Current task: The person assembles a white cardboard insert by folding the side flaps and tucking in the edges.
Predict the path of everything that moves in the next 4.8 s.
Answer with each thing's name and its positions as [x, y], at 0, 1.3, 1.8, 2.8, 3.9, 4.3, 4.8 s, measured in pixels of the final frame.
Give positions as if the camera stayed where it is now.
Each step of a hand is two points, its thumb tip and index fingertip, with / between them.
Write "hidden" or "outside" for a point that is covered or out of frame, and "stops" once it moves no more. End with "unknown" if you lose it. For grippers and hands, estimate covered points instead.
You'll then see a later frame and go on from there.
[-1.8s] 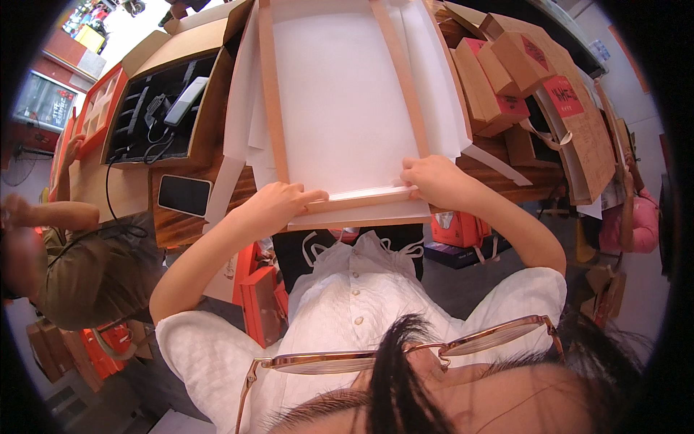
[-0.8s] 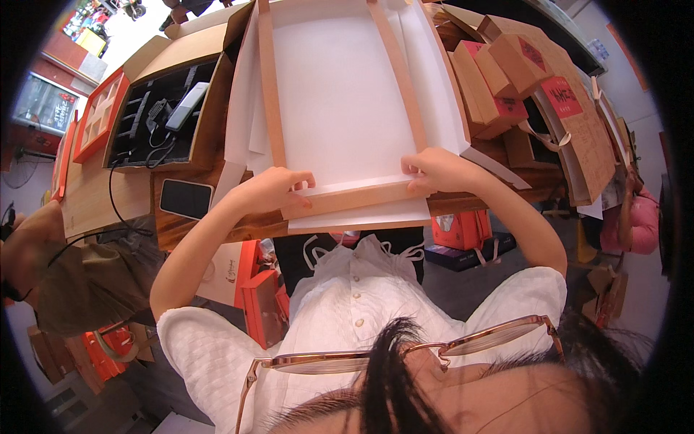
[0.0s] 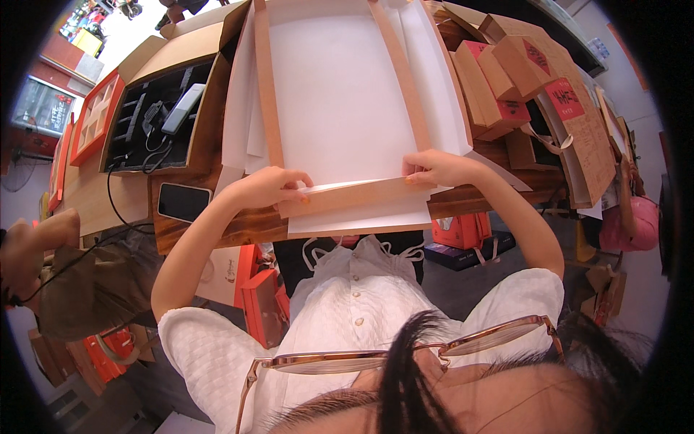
white cardboard insert with brown edges: [338, 100] [337, 99] [337, 98] [340, 99] [340, 115] stops
left hand: [302, 199]/[305, 190] [318, 209]/[300, 208] [319, 211]/[298, 209] [349, 206]/[324, 197] [324, 227]/[353, 209] [324, 226]/[357, 212] [325, 236]/[343, 218]
right hand: [407, 181]/[410, 179] [390, 183]/[407, 187] [394, 196]/[414, 192] [383, 200]/[401, 185] [430, 197]/[428, 194] [426, 196]/[426, 193] [425, 194]/[427, 192]

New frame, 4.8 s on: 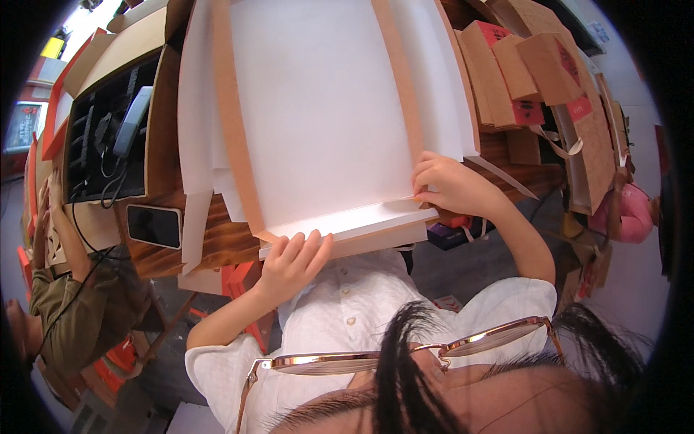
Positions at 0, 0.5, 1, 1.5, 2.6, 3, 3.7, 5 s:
white cardboard insert with brown edges: [321, 109] [320, 107] [320, 105] [320, 103] [320, 97] [319, 98] [318, 97] [314, 94]
left hand: [311, 250]/[330, 233] [254, 242]/[276, 231] [261, 233]/[273, 224] [269, 228]/[280, 221] [278, 235]/[278, 215] [276, 229]/[277, 224] [291, 231]/[280, 212] [289, 221]/[288, 214]
right hand: [420, 200]/[423, 197] [421, 199]/[418, 198] [421, 201]/[416, 200] [416, 219]/[418, 207] [416, 197]/[424, 184] [428, 201]/[425, 184] [421, 193]/[425, 179] [387, 190]/[396, 182]

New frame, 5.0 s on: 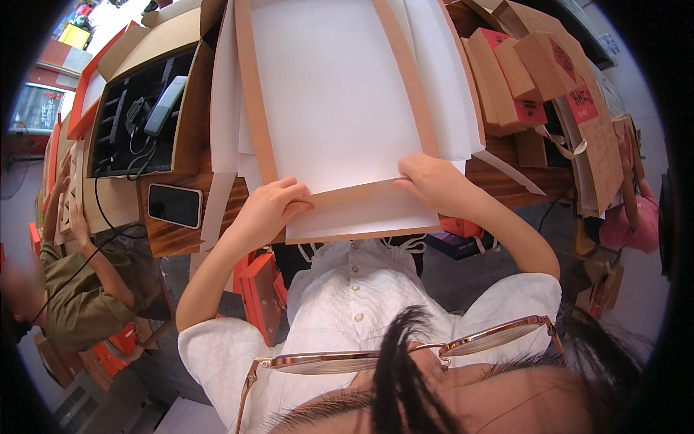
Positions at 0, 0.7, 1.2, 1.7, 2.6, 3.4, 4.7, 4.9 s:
white cardboard insert with brown edges: [334, 92] [338, 92] [336, 94] [334, 94] [339, 115] [338, 113] [333, 106] [334, 104]
left hand: [304, 207]/[304, 201] [310, 211]/[302, 208] [324, 209]/[316, 204] [327, 216]/[326, 209] [319, 238]/[333, 224] [318, 236]/[333, 219] [314, 226]/[320, 208] [275, 209]/[289, 199]
right hand: [398, 183]/[408, 176] [395, 186]/[411, 184] [399, 190]/[416, 186] [400, 192]/[411, 187] [431, 211]/[428, 186] [431, 189]/[432, 186] [425, 202]/[424, 196] [425, 205]/[424, 197]

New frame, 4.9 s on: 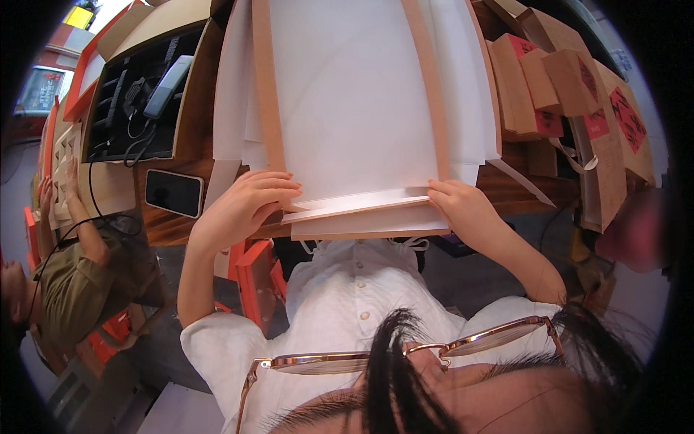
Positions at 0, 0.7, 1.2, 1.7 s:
left hand: [282, 203]/[296, 193] [289, 209]/[298, 206] [310, 214]/[308, 204] [311, 215]/[316, 201]

